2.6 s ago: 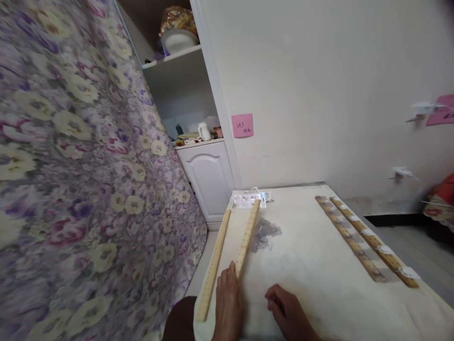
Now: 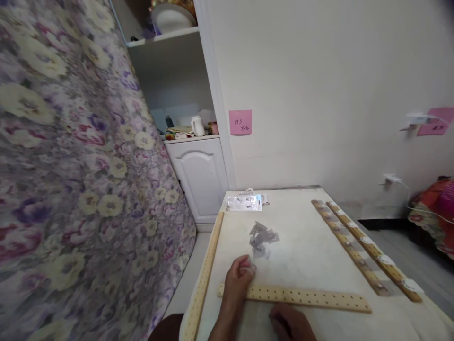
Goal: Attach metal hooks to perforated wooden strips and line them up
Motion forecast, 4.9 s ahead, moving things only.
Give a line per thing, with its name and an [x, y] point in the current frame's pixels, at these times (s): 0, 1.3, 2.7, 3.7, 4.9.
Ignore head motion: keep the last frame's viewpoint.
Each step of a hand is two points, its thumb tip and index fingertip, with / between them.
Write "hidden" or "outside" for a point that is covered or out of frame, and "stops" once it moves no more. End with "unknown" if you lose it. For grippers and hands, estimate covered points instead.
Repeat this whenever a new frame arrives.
metal hook with clear adhesive pad: [248, 268] [275, 320] [279, 334] outside [226, 291]
left hand: [255, 270]/[250, 258] [268, 317]/[276, 315] [273, 317]/[269, 327] [266, 317]/[260, 328] [225, 305]/[227, 317]
right hand: [273, 319]/[274, 325] [282, 314]/[278, 320] [277, 321]/[279, 321] [273, 320]/[280, 324] [230, 278]/[231, 280]

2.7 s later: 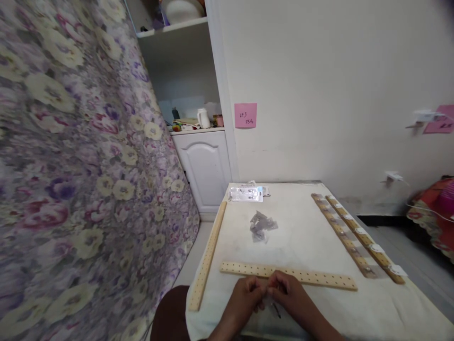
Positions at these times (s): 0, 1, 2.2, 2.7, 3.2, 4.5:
metal hook with clear adhesive pad: [272, 301] [265, 307] [226, 268] stops
left hand: [267, 287]/[264, 296] [261, 287]/[255, 296] [226, 278]/[227, 288] [223, 274]/[226, 283] [224, 275]/[226, 282] [225, 271]/[227, 282]
right hand: [271, 291]/[272, 292] [267, 291]/[273, 294] [230, 258]/[231, 259] [230, 261]/[231, 262] [230, 262]/[230, 260] [227, 268]/[230, 259]

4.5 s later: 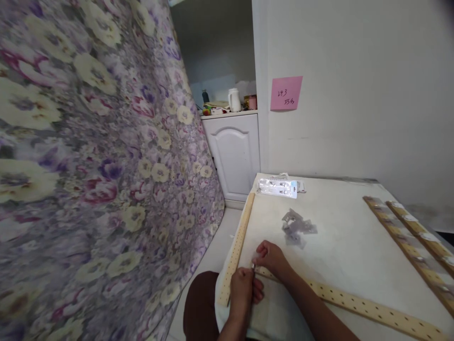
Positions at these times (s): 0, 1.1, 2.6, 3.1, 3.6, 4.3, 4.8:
metal hook with clear adhesive pad: hidden hidden hidden [300, 239] [310, 257] [288, 272] [287, 284]
right hand: [255, 262]/[259, 254] [256, 262]/[258, 253] [313, 262]/[312, 256] [305, 243]/[307, 246] [311, 257]/[313, 260] [298, 281]/[301, 286] [297, 285]/[297, 287]

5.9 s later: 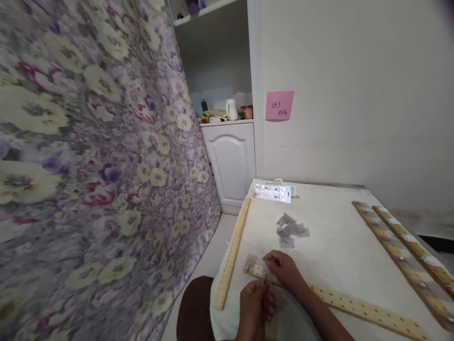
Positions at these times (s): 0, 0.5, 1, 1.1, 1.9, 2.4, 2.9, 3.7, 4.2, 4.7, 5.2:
metal hook with clear adhesive pad: [266, 274] [266, 271] [267, 271] [268, 270] [269, 272] [269, 271] [269, 272] [269, 272] [269, 272] [271, 270] [263, 264]
left hand: [267, 284]/[266, 291] [266, 280]/[267, 287] [267, 278]/[267, 287] [267, 278]/[267, 287] [267, 279]/[269, 287] [267, 279]/[268, 287] [267, 278]/[268, 287] [267, 276]/[267, 286] [262, 273]/[267, 285] [263, 272]/[267, 285] [263, 280]/[266, 287]
right hand: [270, 263]/[264, 262] [270, 262]/[265, 260] [269, 261]/[264, 259] [270, 261]/[265, 259] [268, 264]/[265, 260] [268, 266]/[266, 261] [268, 270]/[266, 261] [267, 269]/[265, 261] [268, 268]/[267, 260] [268, 268]/[267, 260] [307, 298]/[300, 284]

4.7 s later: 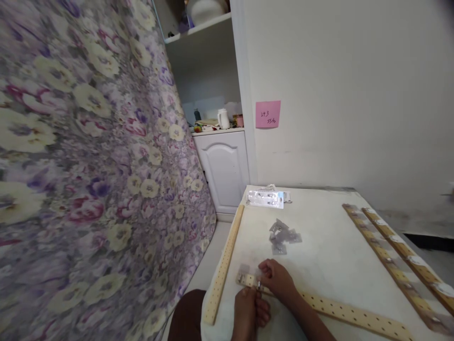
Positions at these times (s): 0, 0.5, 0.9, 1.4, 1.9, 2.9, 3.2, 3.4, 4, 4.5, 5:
perforated light wooden strip: [312, 302] [310, 300] [304, 294] stops
metal hook with clear adhesive pad: [260, 281] [252, 272] stops
metal hook with clear adhesive pad: hidden hidden hidden hidden [285, 247] [283, 287] [283, 293] [283, 294] [286, 297] [270, 281] [268, 278]
left hand: [255, 283]/[260, 296] [256, 291]/[259, 299] [257, 292]/[260, 300] [261, 286]/[262, 300] [261, 287]/[262, 301] [283, 295]/[277, 298] [282, 294]/[276, 298] [281, 295]/[276, 300] [283, 299]/[282, 309] [267, 287]/[266, 295] [265, 285]/[266, 292]
right hand: [262, 278]/[260, 269] [300, 308]/[293, 293] [292, 297]/[286, 288] [290, 261]/[288, 261] [289, 249]/[289, 253] [290, 306]/[285, 311] [294, 293]/[295, 297] [291, 291]/[291, 290] [286, 284]/[291, 292] [273, 271]/[275, 275] [272, 270]/[274, 275]

